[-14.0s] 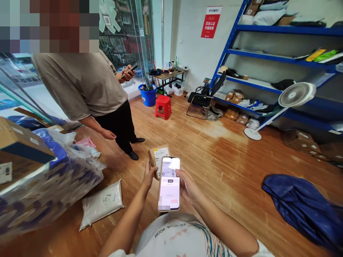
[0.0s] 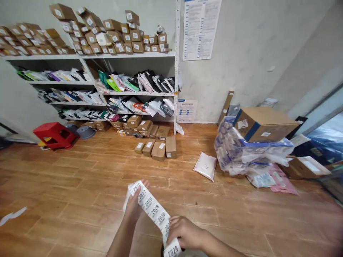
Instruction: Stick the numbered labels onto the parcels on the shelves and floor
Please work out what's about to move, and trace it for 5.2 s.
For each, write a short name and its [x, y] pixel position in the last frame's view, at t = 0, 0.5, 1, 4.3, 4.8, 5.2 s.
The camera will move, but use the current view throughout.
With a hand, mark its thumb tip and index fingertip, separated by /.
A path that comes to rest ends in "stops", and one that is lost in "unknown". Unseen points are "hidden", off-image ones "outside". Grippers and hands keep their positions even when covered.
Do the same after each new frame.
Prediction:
long strip of numbered labels: [155, 211] [156, 144] [140, 122] hidden hidden [132, 109]
white number sticker 2025: hidden [143, 121] [135, 105] hidden hidden hidden
white number sticker 2027: hidden [149, 135] [138, 118] hidden hidden hidden
left hand: [142, 186]/[143, 180] [149, 125]/[151, 126] [139, 110]/[141, 114] unknown

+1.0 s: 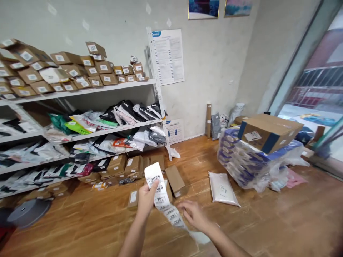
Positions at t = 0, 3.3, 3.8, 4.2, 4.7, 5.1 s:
long strip of numbered labels: [166, 203] hidden hidden [146, 187] [155, 201] [123, 228]
white number sticker 2025: [154, 178] hidden hidden hidden [162, 197] [134, 223]
white number sticker 2026: [158, 188] hidden hidden hidden [154, 203] [122, 232]
white number sticker 2027: [161, 200] hidden hidden hidden [153, 210] [148, 208]

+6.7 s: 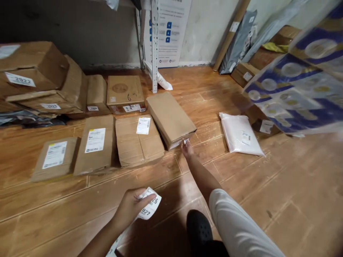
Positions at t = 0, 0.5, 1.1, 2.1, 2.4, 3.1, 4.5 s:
long strip of numbered labels: [147, 206] [136, 201] [139, 206] [108, 244] [101, 245] [70, 254] outside
white number sticker 2026: [152, 199] [145, 187] [149, 170] [147, 165] stops
white number sticker 2027: [145, 213] [143, 197] [149, 183] [138, 201] [116, 214] [79, 204] [97, 174]
white number sticker 2028: hidden hidden [146, 193] [132, 216] [109, 234] [67, 223] [31, 225]
second white number sticker 2025: hidden hidden hidden hidden hidden [68, 236] [32, 241]
left hand: [154, 197]/[150, 205] [143, 185]/[144, 191] [145, 174]/[147, 173] [131, 206]/[129, 212] [104, 227]/[108, 232] [60, 216]/[69, 215] [27, 228]/[34, 233]
right hand: [187, 139]/[185, 141] [183, 141]/[180, 142] [150, 170]/[150, 169] [145, 166]/[147, 167] [144, 166]/[148, 169] [70, 209]/[73, 205] [27, 227]/[33, 222]

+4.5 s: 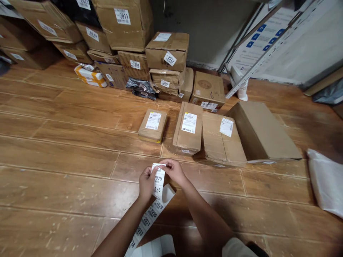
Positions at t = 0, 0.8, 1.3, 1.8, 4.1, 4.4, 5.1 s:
long strip of numbered labels: [156, 203] [151, 202] [147, 203] [146, 208] hidden hidden hidden
white number sticker 2028: [159, 167] [151, 162] [148, 140] [156, 143] hidden hidden hidden
second white number sticker 2025: [158, 179] [151, 172] [150, 181] [147, 185] hidden hidden hidden
left hand: [157, 168]/[157, 174] [148, 165]/[150, 169] [149, 183]/[147, 189] [146, 189]/[144, 195] unknown
right hand: [159, 167]/[159, 165] [154, 159]/[153, 159] [150, 140]/[149, 142] [156, 144]/[157, 143] unknown

